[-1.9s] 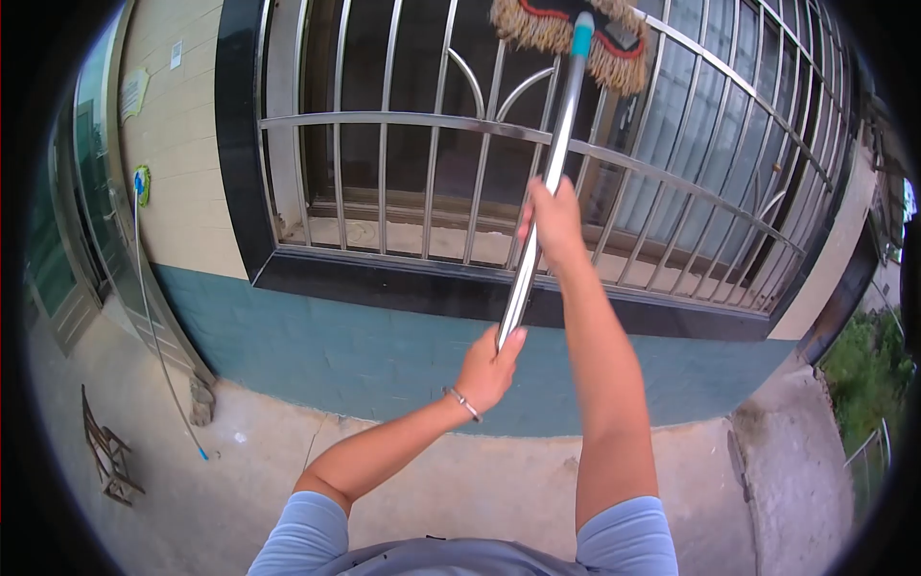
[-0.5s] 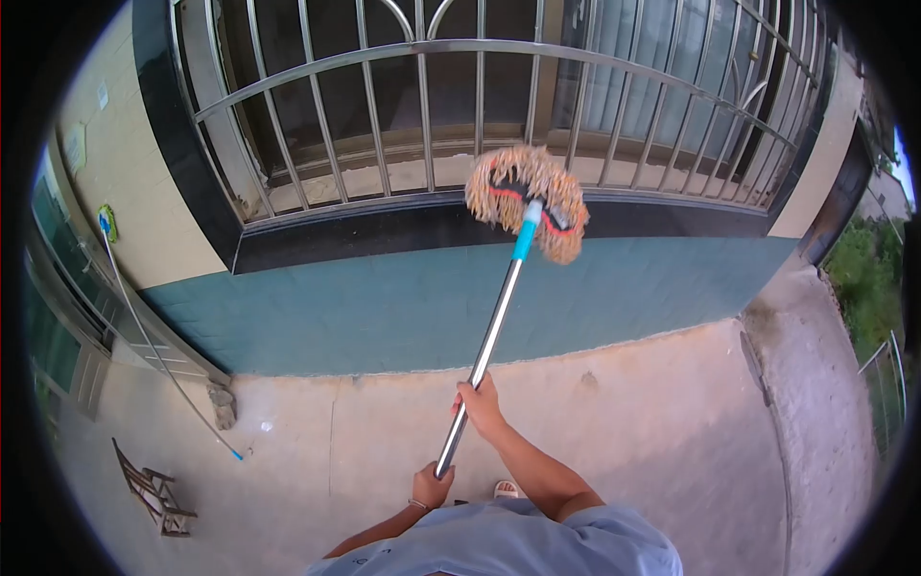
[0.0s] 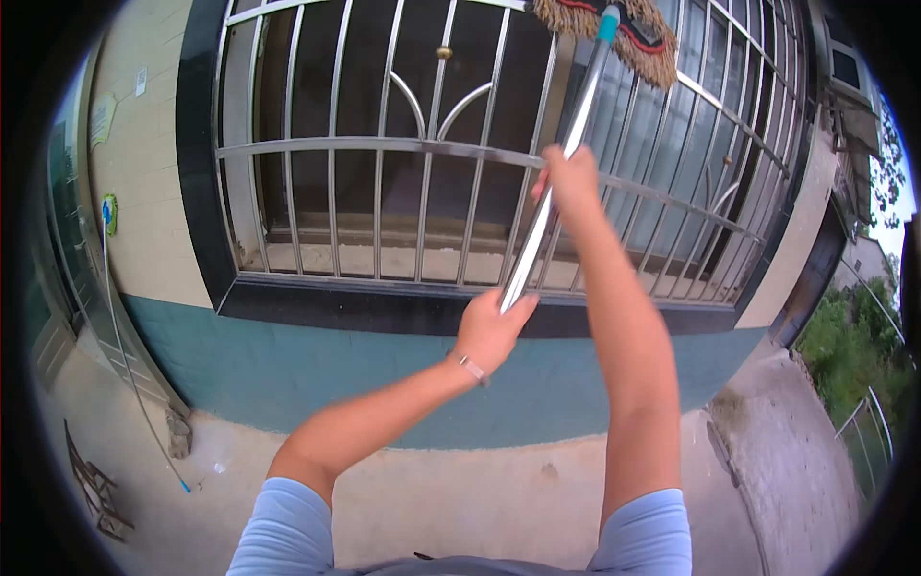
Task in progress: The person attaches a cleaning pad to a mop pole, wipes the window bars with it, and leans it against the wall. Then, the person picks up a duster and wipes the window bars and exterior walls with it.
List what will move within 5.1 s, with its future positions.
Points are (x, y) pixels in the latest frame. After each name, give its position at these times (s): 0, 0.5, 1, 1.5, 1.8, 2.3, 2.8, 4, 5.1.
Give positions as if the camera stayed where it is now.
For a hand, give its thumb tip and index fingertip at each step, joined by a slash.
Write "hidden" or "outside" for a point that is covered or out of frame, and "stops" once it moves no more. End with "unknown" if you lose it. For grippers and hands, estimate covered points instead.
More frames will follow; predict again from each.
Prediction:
beige fringed duster with metal pole: (593, 75) (593, 124) (552, 261) (475, 343) (348, 369) (185, 365) (274, 368) (604, 342) (643, 113)
left hand: (532, 303)/(518, 321) (548, 357)/(535, 367) (483, 477)/(476, 483) (359, 503)/(351, 506) (244, 514)/(236, 511) (205, 523)/(200, 527) (269, 551)/(265, 560) (523, 494)/(514, 501) (595, 340)/(583, 352)
right hand: (548, 154)/(552, 160) (555, 224)/(556, 226) (498, 378)/(502, 376) (403, 422)/(408, 419) (289, 438)/(292, 437) (184, 436)/(187, 441) (249, 472)/(253, 472) (551, 426)/(552, 425) (607, 232)/(611, 227)

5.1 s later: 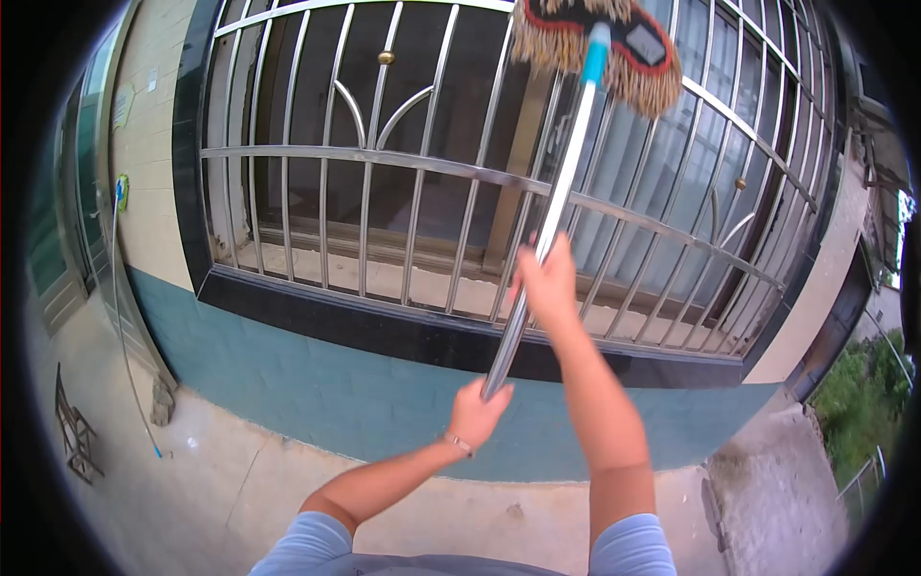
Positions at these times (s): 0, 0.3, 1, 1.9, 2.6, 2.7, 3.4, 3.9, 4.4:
beige fringed duster with metal pole: (586, 98) (575, 79) (515, 266) (552, 275) (762, 93) (754, 104) (723, 175) (669, 257) (647, 321)
left hand: (509, 390)/(495, 401) (539, 351)/(528, 367) (476, 505)/(471, 518) (463, 512)/(453, 521) (746, 164)/(746, 195) (736, 194)/(734, 222) (663, 371)/(663, 389) (599, 475)/(604, 487) (575, 530)/(583, 540)
right hand: (524, 254)/(534, 249) (535, 200)/(539, 194) (472, 410)/(479, 405) (476, 431)/(487, 423) (725, 108)/(739, 94) (719, 128)/(735, 110) (675, 281)/(682, 260) (617, 398)/(633, 377) (594, 462)/(610, 441)

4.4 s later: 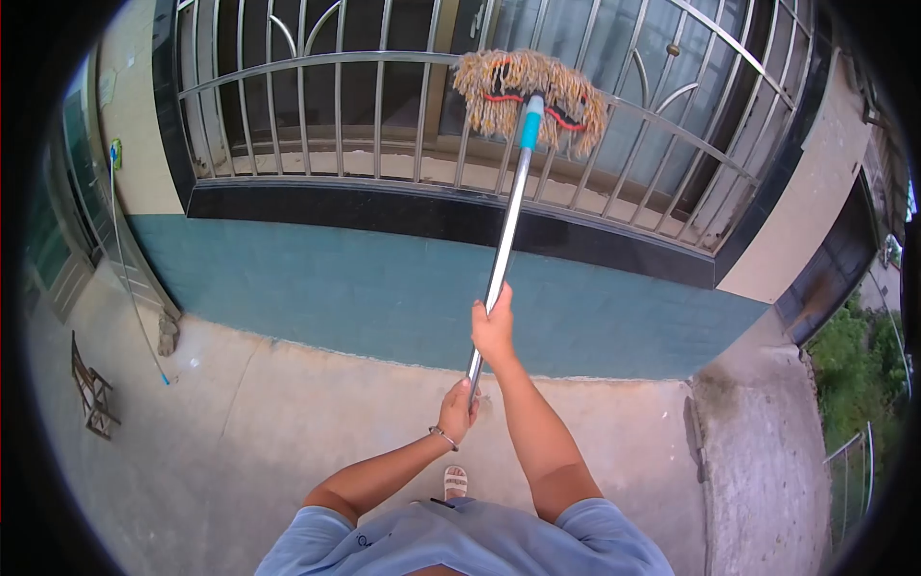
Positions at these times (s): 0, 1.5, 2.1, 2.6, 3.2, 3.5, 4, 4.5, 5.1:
beige fringed duster with metal pole: (525, 156) outside (724, 44) (705, 76) (655, 160) (647, 174) (601, 235) (585, 277) (690, 136)
left hand: (463, 379)/(477, 396) (707, 57)/(709, 79) (694, 134)/(693, 162) (654, 220)/(653, 249) (591, 345)/(596, 365) (587, 361)/(592, 382) (554, 410)/(558, 431) (537, 450)/(539, 470) (611, 353)/(606, 370)
right hand: (479, 301)/(498, 281) (684, 27)/(705, 8) (689, 97)/(709, 71) (658, 175)/(688, 141) (602, 307)/(633, 271) (598, 327)/(629, 292) (559, 380)/(587, 347) (547, 400)/(576, 373) (647, 260)/(662, 231)

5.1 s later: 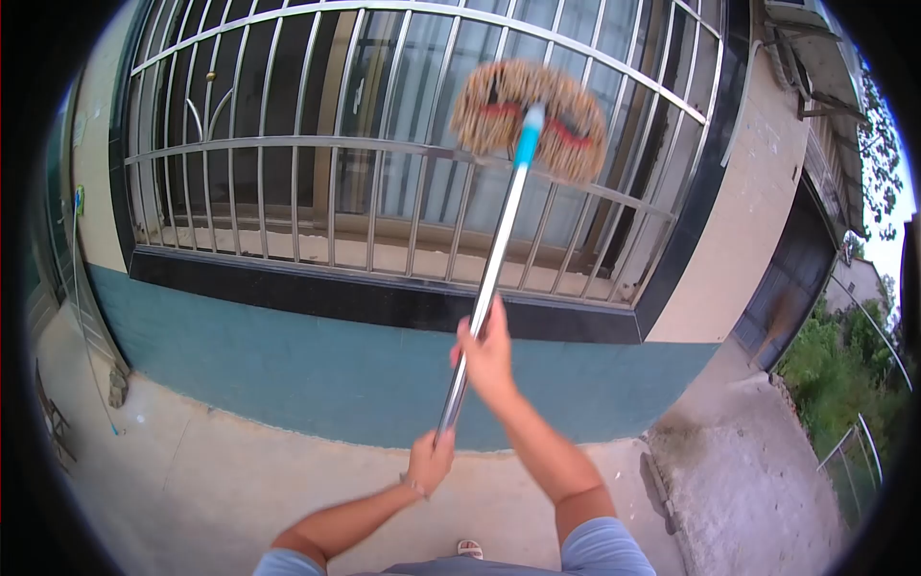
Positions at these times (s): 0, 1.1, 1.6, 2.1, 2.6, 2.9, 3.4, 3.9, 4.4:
beige fringed duster with metal pole: (520, 173) (665, 113) (656, 149) (605, 242) (567, 308) (544, 364) (572, 343) (736, 140) (723, 152)
left hand: (449, 432)/(449, 450) (650, 204)/(651, 224) (622, 303)/(624, 322) (581, 433)/(572, 439) (555, 490)/(549, 495) (541, 531)/(536, 536) (542, 522)/(533, 531) (713, 238)/(709, 248) (709, 222)/(705, 237)
right hand: (464, 328)/(490, 291) (646, 138)/(654, 129) (623, 230)/(636, 210) (575, 362)/(595, 336) (545, 429)/(562, 403) (524, 474)/(537, 455) (541, 468)/(550, 461) (710, 169)/(711, 161) (704, 159)/(706, 159)

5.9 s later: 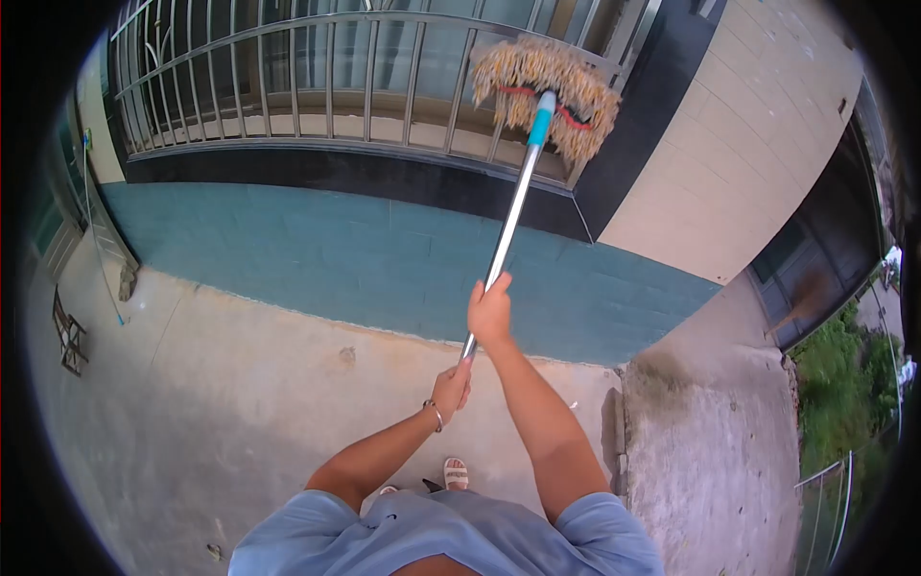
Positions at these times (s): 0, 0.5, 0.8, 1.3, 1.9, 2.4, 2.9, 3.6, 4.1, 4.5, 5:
beige fringed duster with metal pole: (532, 151) (496, 244) (518, 218) outside (684, 37) (615, 124) (539, 246) (642, 169) (541, 208) (416, 208) (473, 241)
left hand: (465, 358)/(467, 385) (442, 424)/(445, 447) (449, 416)/(450, 435) (644, 138)/(639, 166) (627, 137)/(610, 157) (515, 308)/(505, 326) (448, 408)/(437, 423) (521, 326)/(505, 339) (401, 333)/(376, 340) (290, 385)/(268, 395) (337, 389)/(313, 394)
right hand: (480, 284)/(498, 279) (451, 361)/(462, 357) (462, 347)/(470, 343) (641, 37)/(644, 45) (653, 55)/(652, 66) (546, 225)/(550, 233) (474, 335)/(477, 340) (567, 247)/(569, 250) (456, 264)/(458, 266) (319, 299)/(323, 297) (374, 310)/(378, 319)

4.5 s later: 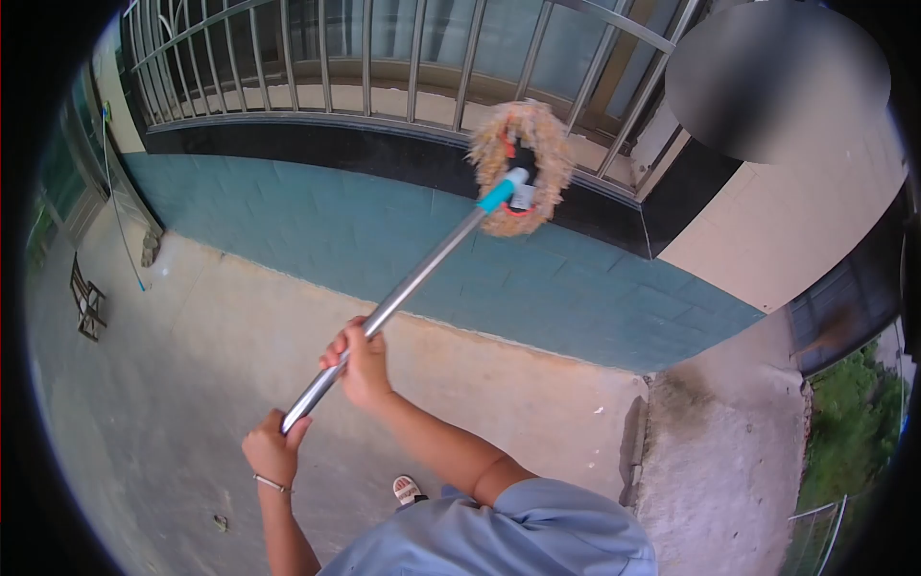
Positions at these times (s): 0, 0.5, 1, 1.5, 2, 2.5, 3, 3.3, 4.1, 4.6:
beige fringed duster with metal pole: (472, 219) (532, 257) (651, 283) (416, 232) (226, 218) (391, 202) (645, 224) (713, 189) (798, 236) (811, 204)
left hand: (313, 422)/(287, 429) (365, 419)/(338, 424) (493, 391)/(465, 391) (269, 399)/(241, 406) (185, 394)/(170, 411) (258, 381)/(246, 391) (485, 403)/(473, 412) (589, 389)/(581, 400) (670, 418)/(657, 422) (725, 366)/(717, 377)
right hand: (346, 327)/(352, 324) (413, 337)/(417, 347) (553, 319)/(554, 331) (311, 305)/(314, 320) (190, 304)/(196, 314) (288, 300)/(289, 308) (531, 334)/(533, 339) (641, 309)/(642, 313) (724, 334)/(723, 337) (764, 294)/(763, 295)

